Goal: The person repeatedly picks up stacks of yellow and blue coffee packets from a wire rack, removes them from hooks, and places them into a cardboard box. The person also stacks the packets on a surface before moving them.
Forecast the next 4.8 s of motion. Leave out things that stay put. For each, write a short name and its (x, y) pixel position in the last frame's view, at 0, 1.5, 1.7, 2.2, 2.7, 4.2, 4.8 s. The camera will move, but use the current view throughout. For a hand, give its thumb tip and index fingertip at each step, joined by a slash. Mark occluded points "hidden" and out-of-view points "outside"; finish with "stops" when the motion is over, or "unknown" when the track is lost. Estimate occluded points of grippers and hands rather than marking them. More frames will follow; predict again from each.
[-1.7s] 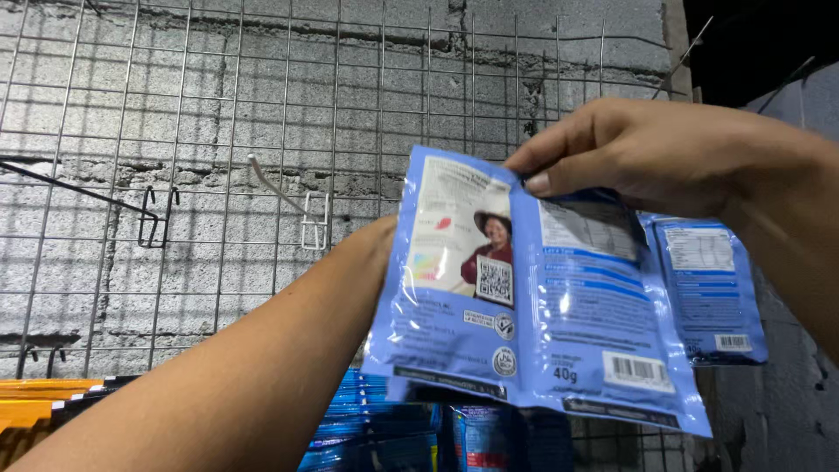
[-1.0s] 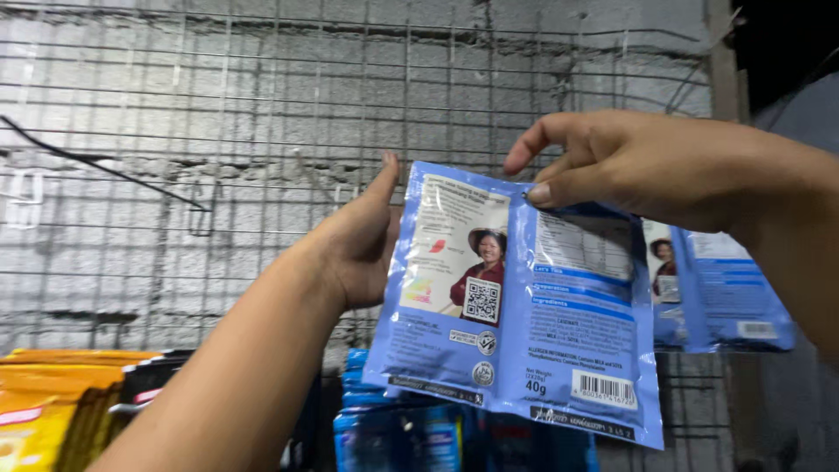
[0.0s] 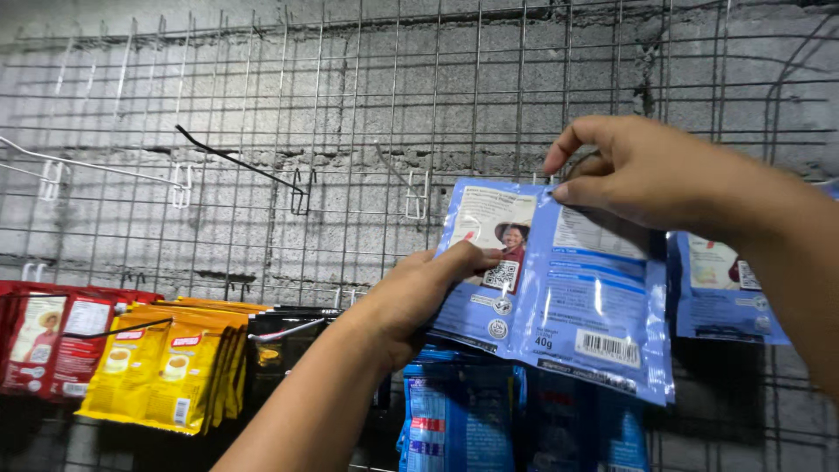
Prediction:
stack of light blue twin coffee packets: (540, 282) outside outside outside outside outside outside
left hand: (488, 256)/(503, 272) outside outside outside outside outside outside
right hand: (559, 198)/(559, 179) outside outside outside outside outside outside

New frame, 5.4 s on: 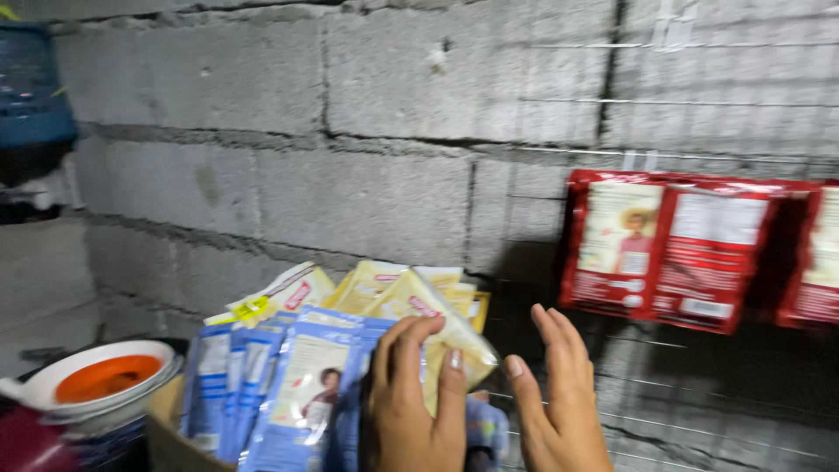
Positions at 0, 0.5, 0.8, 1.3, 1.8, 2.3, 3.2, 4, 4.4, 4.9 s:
left hand: (452, 353)/(436, 319) outside outside unknown
right hand: (515, 363)/(539, 311) outside outside unknown

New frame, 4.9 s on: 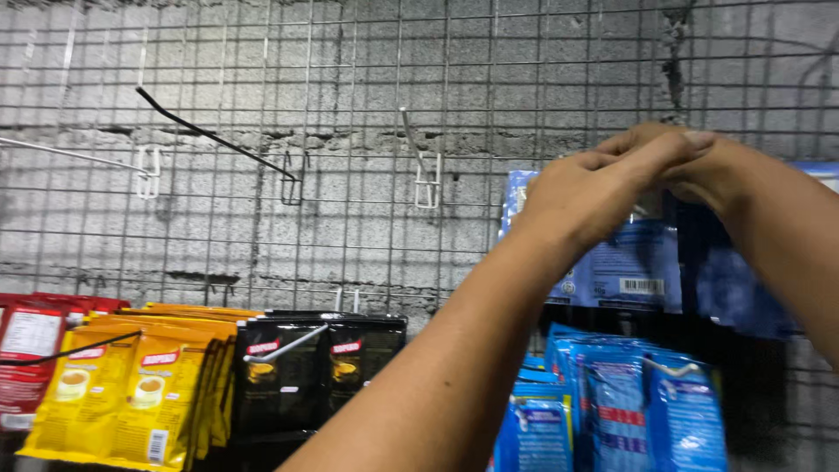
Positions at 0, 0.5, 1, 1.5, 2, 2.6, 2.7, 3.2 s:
stack of light blue twin coffee packets: (590, 240) (666, 253) (708, 263) (663, 284) (568, 251) (456, 247) (455, 248) (296, 352)
left hand: (692, 150)/(625, 170) (709, 137)/(601, 144) (695, 139)/(631, 181) (636, 157)/(608, 185) (538, 127)/(528, 151) (357, 122)/(304, 118) (315, 156)/(281, 166) (80, 345)/(145, 338)
right hand: (600, 188)/(586, 179) (679, 151)/(652, 154) (710, 140)/(685, 147) (658, 138)/(637, 154) (619, 155)/(645, 122) (517, 203)/(509, 203) (507, 203)/(498, 207) (370, 306)/(365, 309)

